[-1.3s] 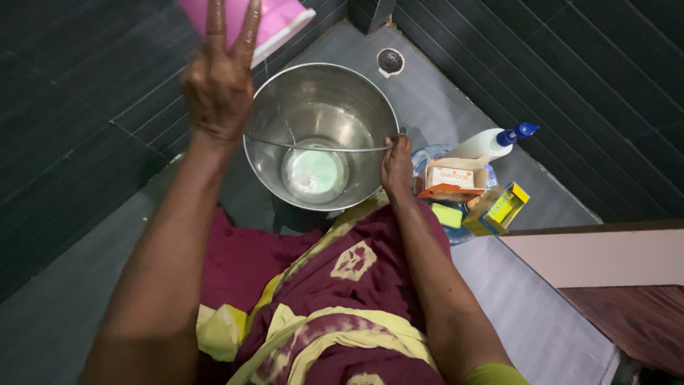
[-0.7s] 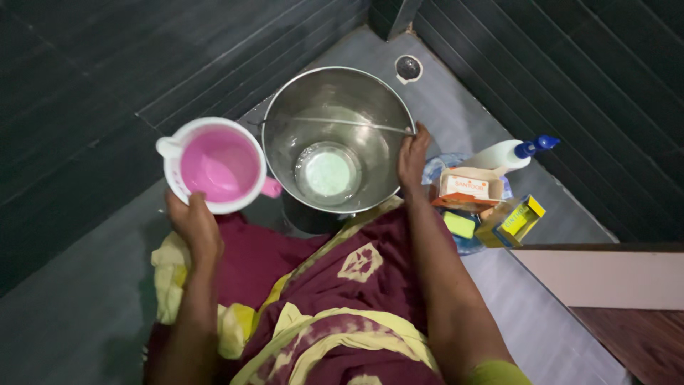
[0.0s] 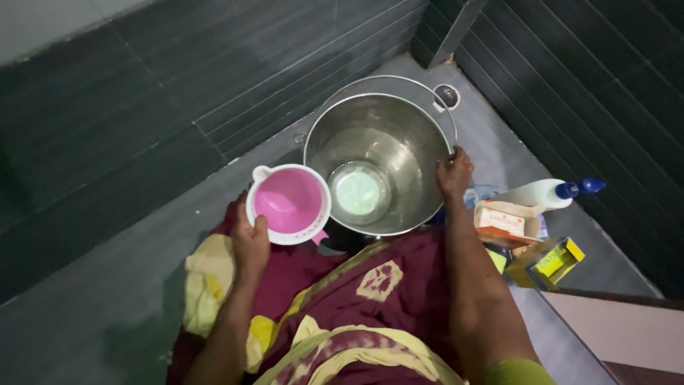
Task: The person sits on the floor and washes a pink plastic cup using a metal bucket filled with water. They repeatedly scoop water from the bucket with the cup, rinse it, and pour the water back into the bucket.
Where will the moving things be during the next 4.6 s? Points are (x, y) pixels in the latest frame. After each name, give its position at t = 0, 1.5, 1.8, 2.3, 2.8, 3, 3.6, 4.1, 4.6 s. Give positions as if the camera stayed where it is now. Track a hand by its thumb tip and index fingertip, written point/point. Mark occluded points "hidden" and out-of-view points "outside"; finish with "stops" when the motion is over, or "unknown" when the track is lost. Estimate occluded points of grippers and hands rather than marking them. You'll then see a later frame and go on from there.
pink plastic cup with white rim: (289, 203) (287, 190) (299, 185) (321, 157) (353, 182) (364, 170) (368, 187) (372, 202) (343, 203)
steel bucket with wire handle: (376, 165) (374, 157) (373, 152) (388, 148) (388, 148) (388, 148) (379, 141) (369, 127) (368, 133)
left hand: (260, 214)/(249, 189) (260, 202)/(250, 184) (272, 196)/(258, 172) (299, 177)/(292, 160) (330, 166)/(335, 149) (316, 157)/(313, 144) (303, 192)/(296, 177) (310, 204)/(298, 185) (305, 202)/(296, 183)
right hand: (439, 162)/(455, 146) (413, 155)/(445, 143) (404, 170)/(421, 160) (390, 188)/(410, 160) (379, 204)/(368, 197) (380, 199)/(377, 192) (381, 203)/(385, 187) (368, 203)/(368, 198) (361, 213)/(360, 212)

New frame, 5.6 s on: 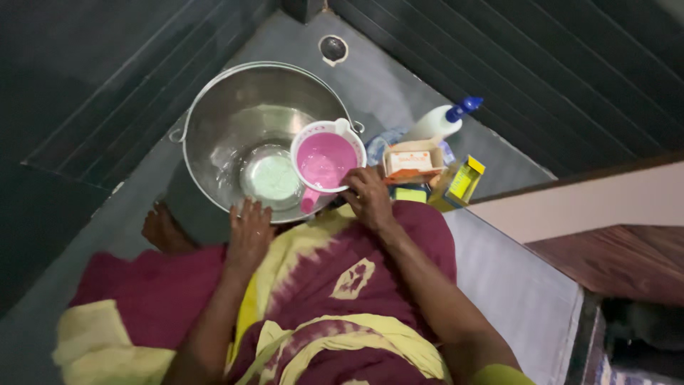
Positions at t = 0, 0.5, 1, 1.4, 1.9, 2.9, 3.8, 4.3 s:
pink plastic cup with white rim: (327, 158) (338, 149) (343, 147) (331, 179) (349, 122) (298, 136) (260, 181) (129, 227)
steel bucket with wire handle: (267, 142) (253, 142) (246, 153) stops
left hand: (277, 229)/(268, 210) (236, 216)/(236, 216) (273, 259)/(265, 229) (271, 249)/(257, 219) (264, 256)/(249, 223) (256, 263)/(249, 220) (254, 260)/(250, 228) (256, 270)/(240, 236)
right hand: (343, 192)/(344, 184) (350, 187)/(352, 179) (350, 183)/(355, 175) (339, 200)/(350, 186) (368, 102)/(377, 115) (325, 124)/(330, 133) (281, 181)/(291, 161) (156, 190)/(176, 207)

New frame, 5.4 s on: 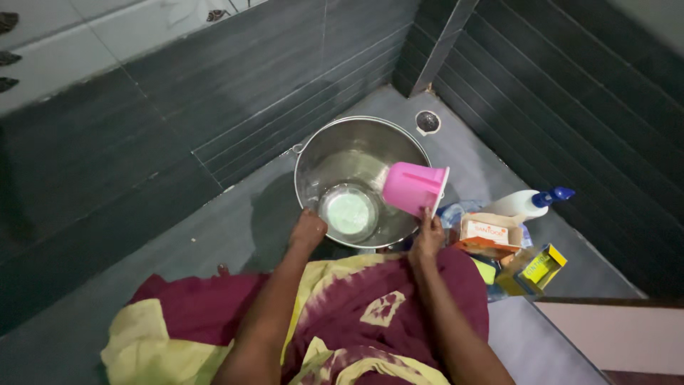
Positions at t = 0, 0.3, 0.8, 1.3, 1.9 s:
pink plastic cup with white rim: (416, 189) (413, 184) (386, 183) (344, 181) (341, 184)
steel bucket with wire handle: (362, 182) (360, 180) (328, 188) (293, 201) (290, 204)
left hand: (317, 225)/(315, 226) (313, 229)/(312, 232) (297, 256)/(299, 254) (292, 274)/(290, 270) (42, 6)/(37, 32)
right hand: (428, 211)/(422, 209) (427, 205)/(419, 202) (407, 203)/(399, 203) (373, 197)/(365, 197) (368, 201)/(364, 200)

